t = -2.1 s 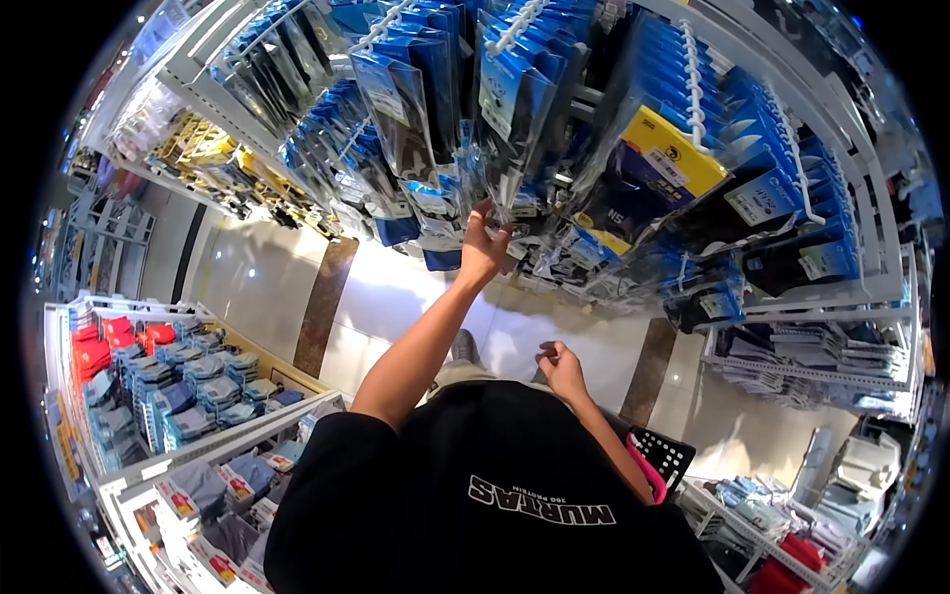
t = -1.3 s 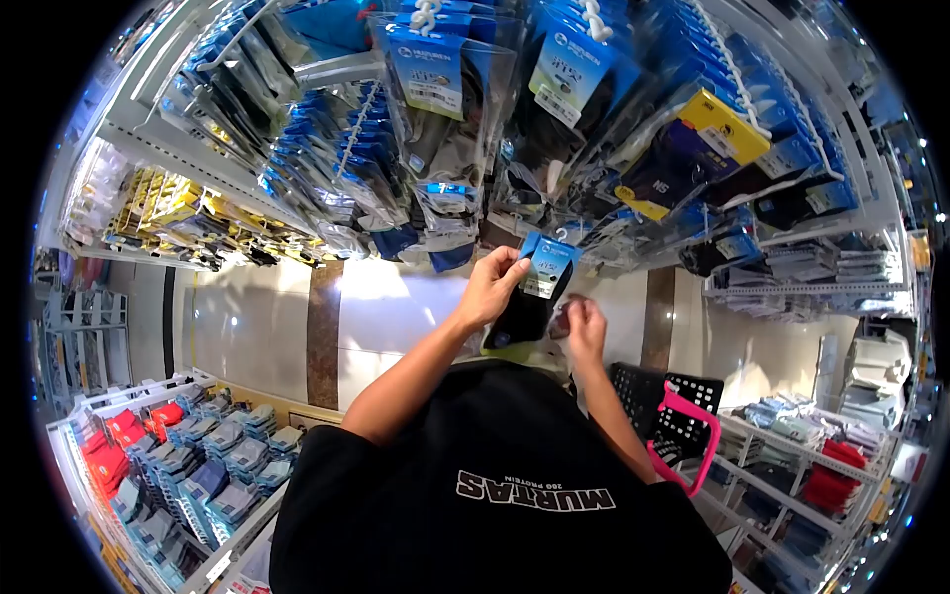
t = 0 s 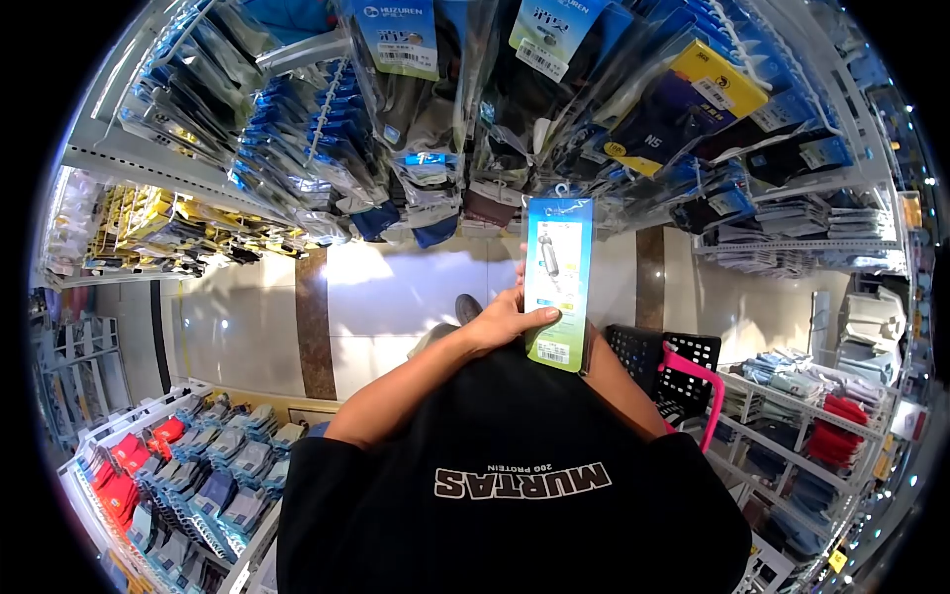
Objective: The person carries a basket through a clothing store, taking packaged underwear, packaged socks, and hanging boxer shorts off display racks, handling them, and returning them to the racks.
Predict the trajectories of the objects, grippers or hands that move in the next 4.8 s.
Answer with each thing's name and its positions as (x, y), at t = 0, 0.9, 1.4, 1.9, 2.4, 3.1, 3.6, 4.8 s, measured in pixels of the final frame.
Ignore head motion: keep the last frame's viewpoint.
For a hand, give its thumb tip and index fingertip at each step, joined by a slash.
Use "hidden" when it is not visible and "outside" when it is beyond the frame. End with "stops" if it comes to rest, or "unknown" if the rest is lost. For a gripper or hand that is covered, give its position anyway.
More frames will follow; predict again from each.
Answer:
black shopping basket with pink handle: (665, 379) (665, 379) (665, 379) (665, 379) (665, 379) (665, 379) (665, 379) (715, 385)
black sock pack with blue header: (557, 282) (556, 230) (531, 183) (519, 170) hidden hidden hidden hidden
dark patterned sock pack with blue header: (537, 71) (537, 71) (537, 71) (537, 71) (558, 79) (571, 253) (595, 151) (523, 69)
left hand: (557, 313)/(558, 300) (494, 275)/(498, 276) (490, 280)/(495, 285) (485, 277)/(491, 283) (473, 265)/(478, 268) (575, 314)/(572, 263) (514, 280)/(517, 273) (565, 302)/(556, 309)
right hand: (550, 264)/(526, 259) (582, 218)/(589, 213) (554, 181)/(560, 179) (560, 160)/(574, 145) (567, 125)/(578, 115) (562, 260)/(533, 258) (628, 163)/(624, 174) (699, 342)/(712, 342)

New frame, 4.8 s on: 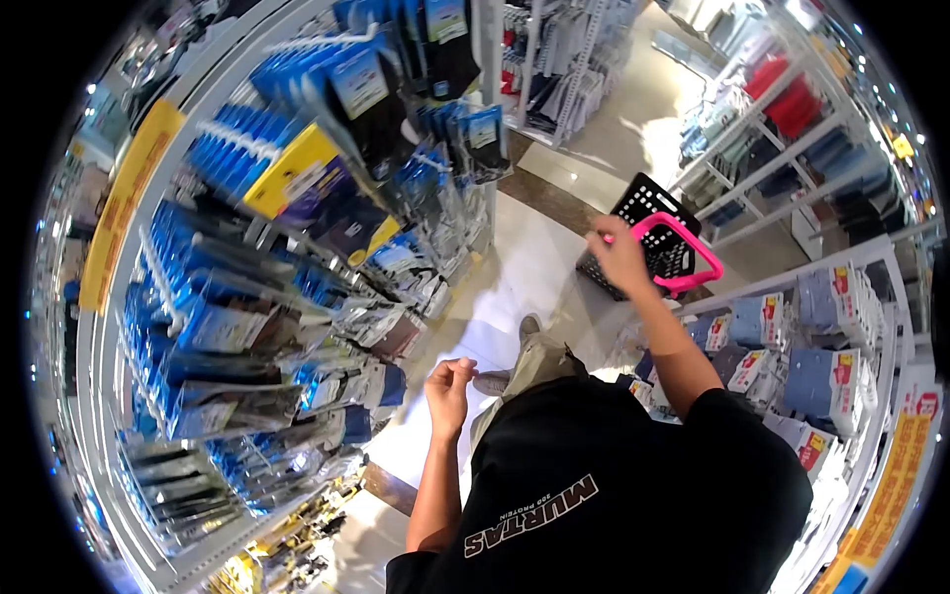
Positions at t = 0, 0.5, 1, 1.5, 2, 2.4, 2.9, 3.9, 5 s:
black shopping basket with pink handle: (646, 238) (657, 228) (688, 216) (693, 205) (684, 196) (679, 193) (677, 187) (705, 178) (737, 185)
left hand: (466, 362)/(471, 369) (532, 328)/(533, 335) (616, 269)/(612, 276) (655, 258)/(648, 264) (658, 260)/(651, 264) (653, 254)/(646, 260) (652, 212)/(646, 212) (704, 175)/(709, 170) (730, 157)/(737, 153)
right hand: (590, 238)/(599, 222) (685, 234)/(693, 237) (681, 210)/(689, 226) (689, 208)/(694, 223) (704, 213)/(710, 232) (702, 204)/(709, 227) (698, 185)/(702, 211) (710, 175)/(706, 185) (733, 172)/(732, 176)

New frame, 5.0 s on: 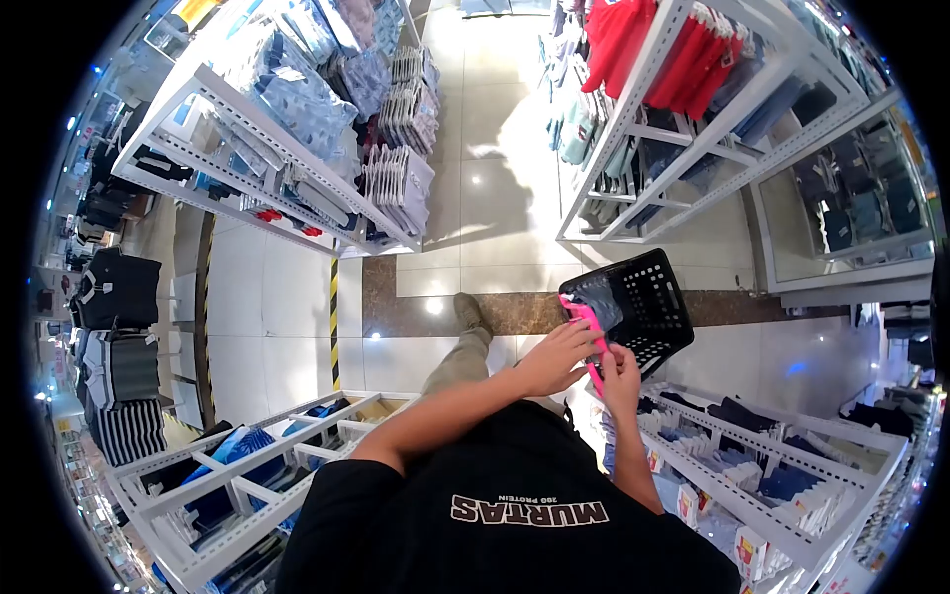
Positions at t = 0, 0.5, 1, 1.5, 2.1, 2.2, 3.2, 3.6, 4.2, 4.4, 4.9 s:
black shopping basket with pink handle: (629, 312) (440, 66) stops
blue patterned boxer shorts with dark blue waistband: (309, 111) (309, 111) (309, 111) (301, 107) (315, 124) (317, 122) (339, 69) (394, 59) (385, 57) (368, 59) (325, 99)
left hand: (586, 370)/(599, 352) (439, 244)/(437, 253) (318, 142)/(300, 137) (311, 87)/(309, 96) (302, 105)/(307, 107) (299, 104)/(306, 104) (339, 76)/(332, 72) (391, 34)/(389, 37) (362, 50)/(357, 55) (286, 55)/(275, 55) (249, 60)/(240, 56)
right hand: (606, 353)/(609, 347) (541, 208)/(546, 200) (408, 207)/(412, 197) (426, 137)/(424, 132) (366, 63)/(363, 65) (351, 56)/(349, 58) (295, 13)/(291, 12) (328, 17)/(322, 31) (303, 20)/(301, 27) (281, 29)/(273, 26) (255, 31)/(249, 29)

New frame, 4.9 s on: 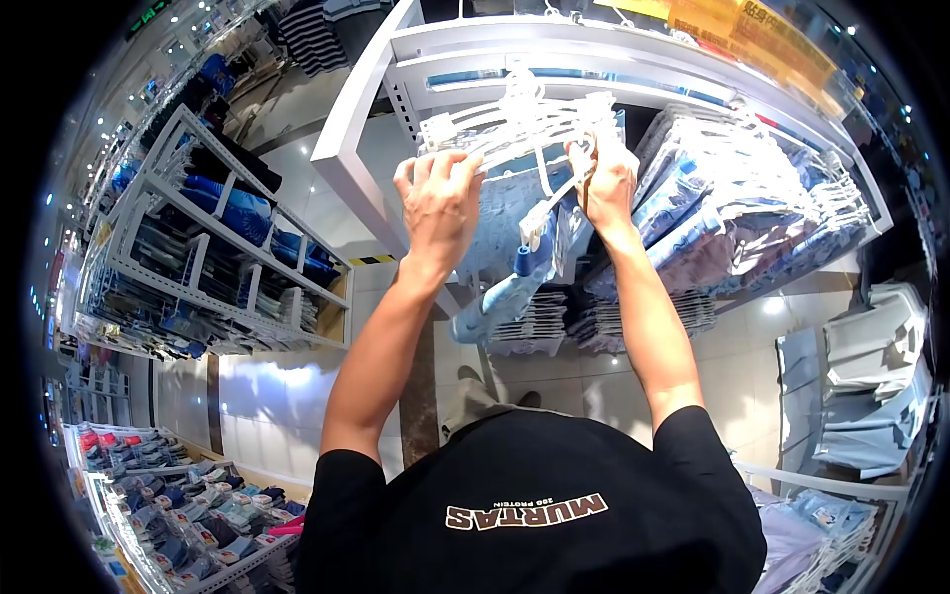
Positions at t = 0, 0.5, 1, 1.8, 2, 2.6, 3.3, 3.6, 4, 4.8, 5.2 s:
blue patterned boxer shorts with dark blue waistband: (522, 279) (605, 288) (605, 317) (647, 170) (631, 148) (547, 147) (593, 236) (544, 318) (503, 259) (519, 248) (519, 248)
pale blue patterned boxer shorts: (502, 220) (546, 217) (552, 240) (582, 166) (568, 173) (522, 195) (505, 228) (496, 211) hidden hidden hidden
left hand: (479, 179)/(481, 160) (503, 200)/(501, 173) (511, 188)/(502, 174) (527, 51)/(523, 40) (499, 56)/(494, 54) (493, 101)/(484, 91) (499, 111)/(494, 100) (454, 174)/(464, 158) (439, 250)/(405, 222) outside outside
right hand: (573, 145)/(581, 130) (656, 151)/(660, 135) (653, 170)/(651, 157) (724, 104)/(735, 105) (711, 97)/(720, 89) (575, 81)/(580, 69) (656, 97)/(664, 90) (584, 183)/(578, 173) (536, 172)/(542, 166) (552, 225)/(563, 195) (560, 253)/(572, 230)

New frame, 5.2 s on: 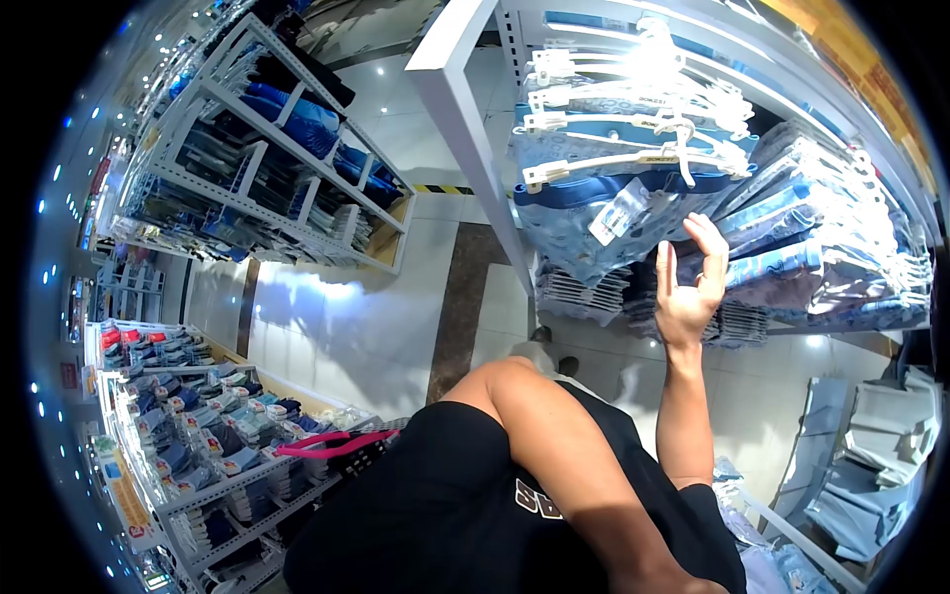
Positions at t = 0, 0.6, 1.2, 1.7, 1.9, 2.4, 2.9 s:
pale lilac boxer shorts: (787, 294) (787, 294) (787, 294) (787, 294) (787, 294) (800, 300) (779, 332)
left hand: outside outside (860, 452)/(870, 521) (807, 310)/(807, 304) (792, 291)/(788, 259) (776, 293)/(777, 273) (779, 366)/(789, 360)
right hand: (669, 244)/(690, 224) (671, 262)/(686, 248) (734, 288)/(744, 282) (857, 311)/(869, 308) (879, 295)/(896, 291) (883, 296)/(896, 295) (866, 320)/(876, 318)

